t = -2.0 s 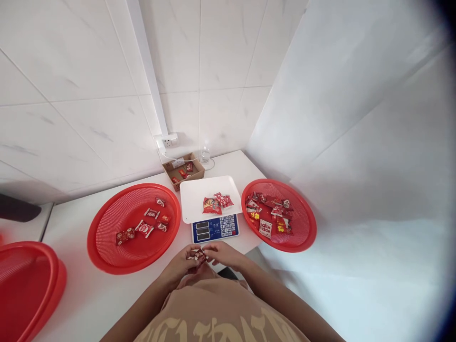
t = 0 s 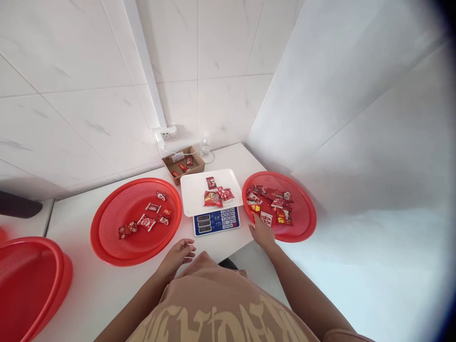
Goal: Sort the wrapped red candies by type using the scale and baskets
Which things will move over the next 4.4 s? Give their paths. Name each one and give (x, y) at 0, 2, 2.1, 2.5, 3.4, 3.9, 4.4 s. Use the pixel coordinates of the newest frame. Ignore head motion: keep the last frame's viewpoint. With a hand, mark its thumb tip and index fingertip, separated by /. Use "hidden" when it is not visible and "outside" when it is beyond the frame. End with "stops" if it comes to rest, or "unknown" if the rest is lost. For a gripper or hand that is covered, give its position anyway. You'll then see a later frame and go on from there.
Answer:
red plastic basket: (28, 288) hidden (121, 231) (121, 230) (142, 233) stops
red candy with white dots: (221, 192) (221, 192) (221, 192) (221, 192) (139, 228) stops
large red snack packet with picture: (212, 199) (212, 199) (212, 199) (212, 199) (208, 199) (163, 232) (163, 232)
red candy packet with white edges: (227, 195) (227, 195) (227, 195) (227, 195) (227, 195) (227, 195) (188, 197)
right hand: (251, 225)/(254, 214) (253, 225)/(254, 215) (252, 226)/(254, 215) (226, 201)/(225, 190) (210, 206)/(206, 191) (203, 195)/(203, 182) (191, 193)/(190, 186)

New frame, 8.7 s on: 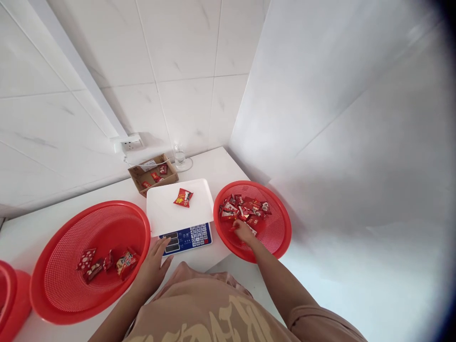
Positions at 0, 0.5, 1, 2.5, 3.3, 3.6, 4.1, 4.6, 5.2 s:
small orange-red candy: hidden hidden hidden hidden (203, 213) (200, 203) stops
left hand: (169, 253)/(170, 239) (167, 252)/(169, 239) (164, 252)/(167, 240) (165, 256)/(169, 243) (166, 258)/(170, 244) (161, 256)/(163, 242) (141, 262)/(142, 245) (146, 260)/(146, 246) (146, 258)/(146, 245)
right hand: (236, 228)/(233, 225) (231, 218)/(228, 215) (222, 205)/(232, 196) (220, 204)/(219, 198) (193, 202)/(195, 198) (197, 197)/(201, 190) (226, 214)/(227, 203) (227, 229)/(226, 224) (236, 215)/(237, 214)

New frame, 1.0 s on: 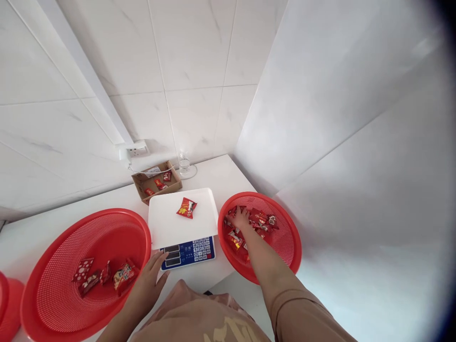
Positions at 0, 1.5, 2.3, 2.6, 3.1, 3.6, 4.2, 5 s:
small orange-red candy: hidden hidden (207, 226) (204, 216) stops
left hand: (164, 269)/(167, 255) (166, 273)/(170, 258) (166, 275)/(171, 259) (161, 273)/(163, 257) (139, 278)/(141, 259) (144, 276)/(146, 259) stops
right hand: (227, 217)/(237, 208) (226, 218)/(224, 211) (197, 214)/(199, 209) (202, 210)/(206, 201) (230, 228)/(232, 214) (231, 243)/(230, 238) (242, 230)/(242, 227) (209, 216)/(209, 215)

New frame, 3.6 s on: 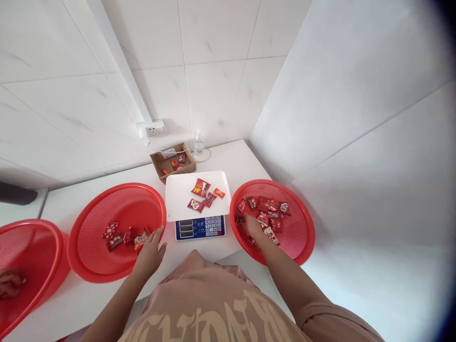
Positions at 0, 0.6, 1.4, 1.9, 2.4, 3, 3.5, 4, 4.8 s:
right hand: (241, 223)/(240, 219) (253, 211)/(253, 209) (223, 194)/(222, 194) (247, 208)/(246, 206) (241, 214)/(243, 209) (239, 200)/(238, 201) (238, 200)/(243, 200) (228, 206)/(230, 194) (228, 223)/(230, 205)

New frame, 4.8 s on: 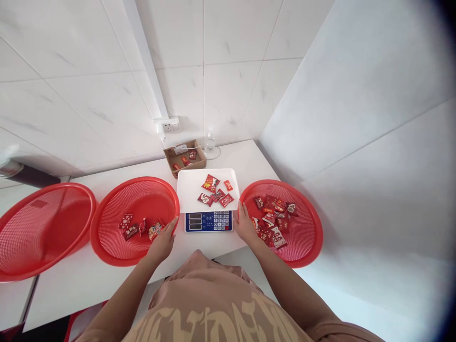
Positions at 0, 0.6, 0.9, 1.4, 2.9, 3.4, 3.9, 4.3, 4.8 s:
red plastic basket: (43, 230) (43, 230) (43, 230) (43, 230) hidden (76, 197) (101, 201) (123, 204) (129, 209)
red plastic basket: (135, 220) (131, 228) (131, 228) (133, 227) (109, 255) (72, 269) (20, 265) stops
square red candy packet: (226, 199) (226, 199) (226, 199) (226, 199) (226, 199) (226, 199) (226, 199) (220, 197) (193, 192)
left hand: (172, 234)/(176, 218) (163, 254)/(169, 233) (161, 251)/(167, 234) (152, 234)/(156, 221) unknown
right hand: (236, 219)/(238, 201) (241, 231)/(249, 217) (241, 230)/(245, 226) unknown

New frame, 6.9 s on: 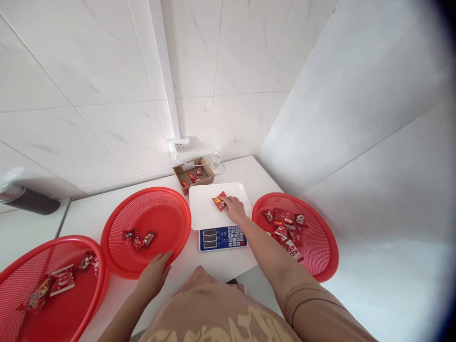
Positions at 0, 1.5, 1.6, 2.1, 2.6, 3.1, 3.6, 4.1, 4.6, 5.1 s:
red and yellow candy packet: (220, 200) (140, 236) stops
red candy with white print: hidden hidden hidden hidden (232, 201) (216, 202) stops
red candy with pale print: hidden hidden hidden hidden (238, 214) (217, 212) stops
red packet with yellow emblem: hidden hidden hidden hidden hidden hidden hidden hidden (236, 205) (231, 213)
white and red candy packet: (293, 251) (293, 251) (293, 251) (293, 251) (293, 251) (293, 251) (293, 251) (293, 251) (293, 251) (268, 227)
left hand: (168, 264)/(173, 253) (174, 253)/(174, 243) (174, 252)/(176, 243) (179, 248)/(181, 242) (179, 253)/(182, 246) (174, 258)/(178, 247) (175, 259)/(176, 244) (168, 252)/(170, 243) (179, 251)/(181, 239) (170, 258)/(171, 246)
right hand: (225, 207)/(221, 199) (284, 228)/(297, 227) (280, 226)/(295, 226) (277, 224)/(281, 219) (230, 203)/(233, 200) (242, 198)/(247, 190) (266, 246)/(273, 233) (284, 235)/(278, 232) (248, 211)/(247, 210) (266, 221)/(267, 214)

